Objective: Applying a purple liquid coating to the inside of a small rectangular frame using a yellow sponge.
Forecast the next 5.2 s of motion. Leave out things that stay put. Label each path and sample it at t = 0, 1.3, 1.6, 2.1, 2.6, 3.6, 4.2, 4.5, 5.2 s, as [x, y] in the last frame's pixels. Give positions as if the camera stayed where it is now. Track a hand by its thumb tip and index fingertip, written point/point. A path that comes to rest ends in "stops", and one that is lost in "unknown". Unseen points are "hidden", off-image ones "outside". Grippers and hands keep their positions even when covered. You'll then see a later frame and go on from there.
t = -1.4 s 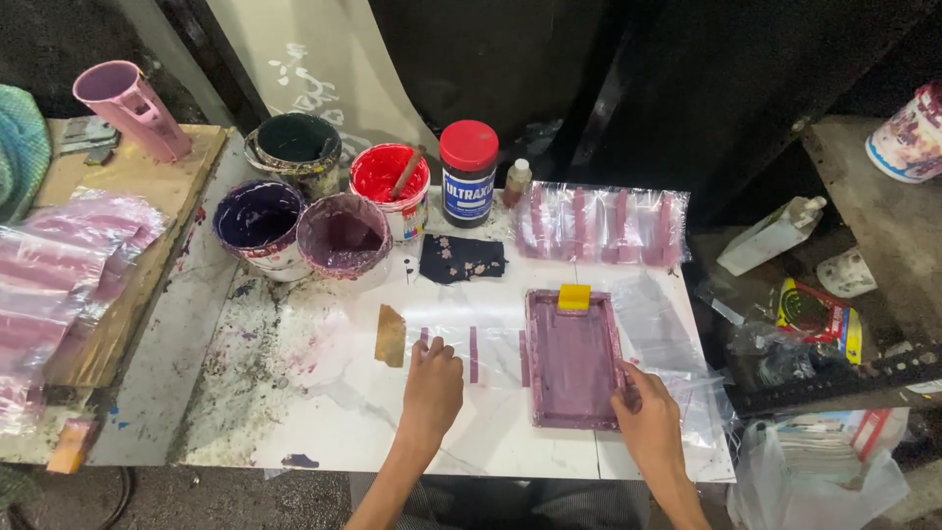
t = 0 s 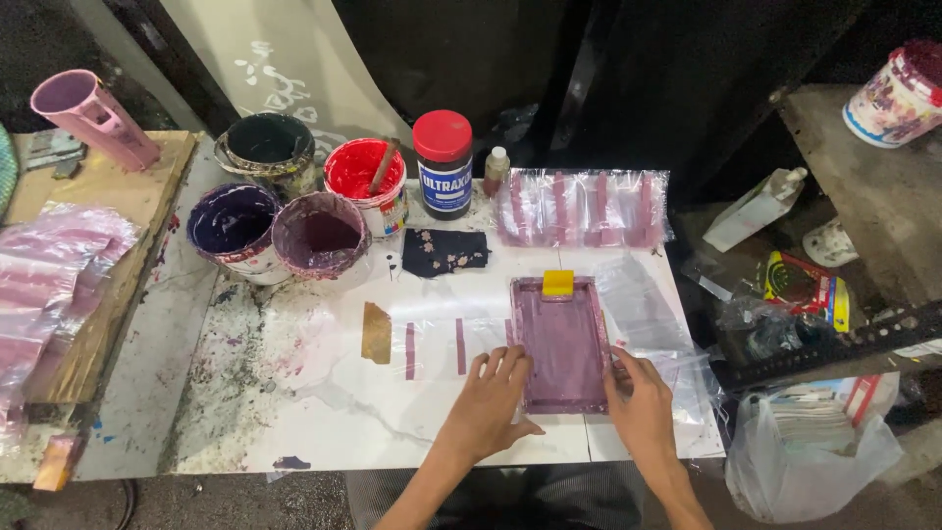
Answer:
yellow sponge: [558, 283] [557, 287] [556, 303] [554, 300] [552, 294] [555, 301] [571, 348] [542, 295] [549, 398]
left hand: [541, 430]/[530, 366] [550, 414]/[528, 364] stops
right hand: [606, 375]/[611, 346] [570, 287]/[559, 279] [573, 313]/[549, 299] [568, 308]/[551, 300] [572, 301]/[548, 291] [572, 306]/[554, 305] [592, 360]/[565, 348] [557, 301]/[541, 295] [577, 401]/[544, 399]

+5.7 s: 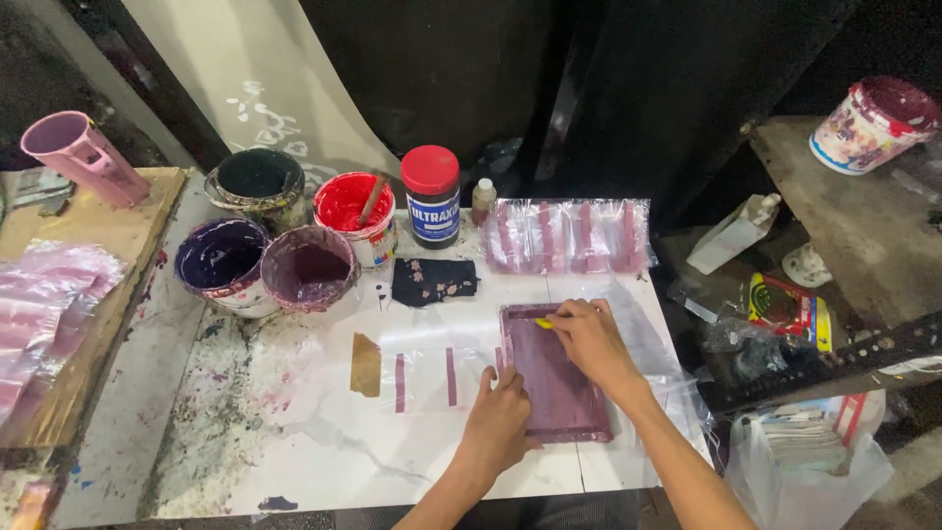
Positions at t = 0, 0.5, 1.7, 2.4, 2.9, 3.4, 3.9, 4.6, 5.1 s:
yellow sponge: [546, 322] [544, 321] [556, 330] [554, 332] [554, 349] [548, 384] [540, 327] [561, 371] [537, 334]
left hand: [544, 446]/[512, 410] [543, 445]/[512, 413] [541, 442]/[516, 414] [540, 448]/[526, 407] stops
right hand: [557, 330]/[545, 321] [554, 326]/[541, 321] [577, 340]/[550, 332] [568, 335]/[551, 328] [579, 359]/[547, 351] [572, 395]/[559, 391] [554, 336]/[543, 333] [572, 372]/[551, 375] [556, 336]/[532, 335]

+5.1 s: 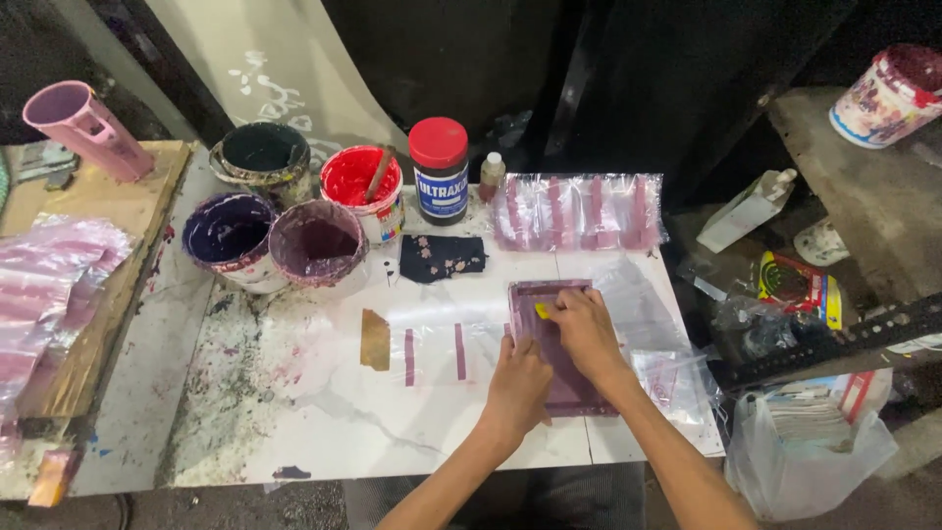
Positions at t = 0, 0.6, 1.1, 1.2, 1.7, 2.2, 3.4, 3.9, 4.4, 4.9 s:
yellow sponge: [545, 311] [567, 337] [567, 358] [570, 383] [552, 300] [555, 305] [541, 318] [570, 380] [554, 317] [553, 297]
right hand: [564, 313]/[539, 311] [593, 348]/[563, 339] [586, 365]/[565, 365] [599, 395]/[569, 383] [561, 308]/[548, 299] [574, 311]/[550, 307] [553, 323]/[533, 315] [599, 390]/[566, 388] [572, 329]/[552, 322] [569, 302]/[554, 298]

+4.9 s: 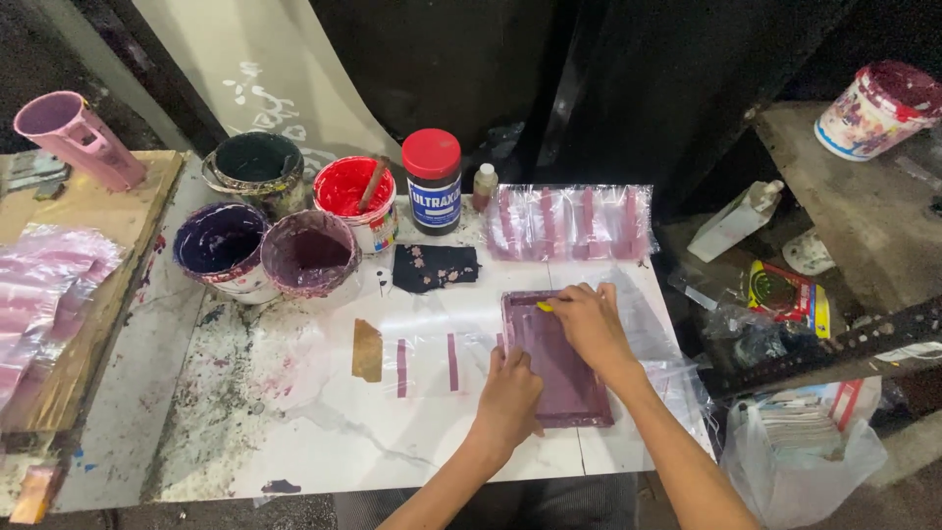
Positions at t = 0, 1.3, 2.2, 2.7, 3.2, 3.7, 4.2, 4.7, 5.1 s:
left hand: [542, 434]/[522, 399] [544, 432]/[525, 395] [554, 423]/[520, 391] [470, 392]/[482, 387] [478, 386]/[481, 392] stops
right hand: [562, 312]/[547, 308] [551, 306]/[545, 304] [605, 341]/[602, 321] [599, 390]/[601, 356] stops

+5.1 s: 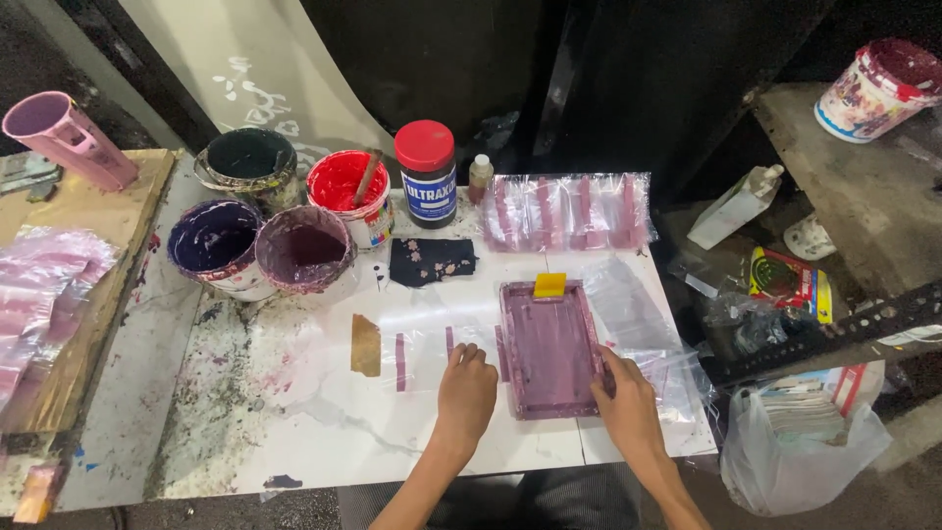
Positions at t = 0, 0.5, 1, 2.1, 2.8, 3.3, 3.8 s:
small purple-stained rectangular frame: [552, 350] [551, 348] [552, 348] [555, 347] [557, 346] [465, 340] [342, 383]
yellow sponge: [549, 284] [549, 284] [549, 284] [549, 284] [549, 284] [467, 271] [344, 315]
left hand: [480, 375]/[482, 386] [479, 377]/[481, 388] [479, 377]/[482, 388] [515, 363]/[516, 354] [522, 359]/[528, 359] [421, 353]/[430, 349] [283, 383]/[295, 418]
right hand: [596, 383]/[598, 344] [596, 385]/[600, 344] [595, 384]/[601, 344] [600, 381]/[602, 343] [600, 378]/[601, 346] [516, 367]/[508, 338] [380, 415]/[382, 381]

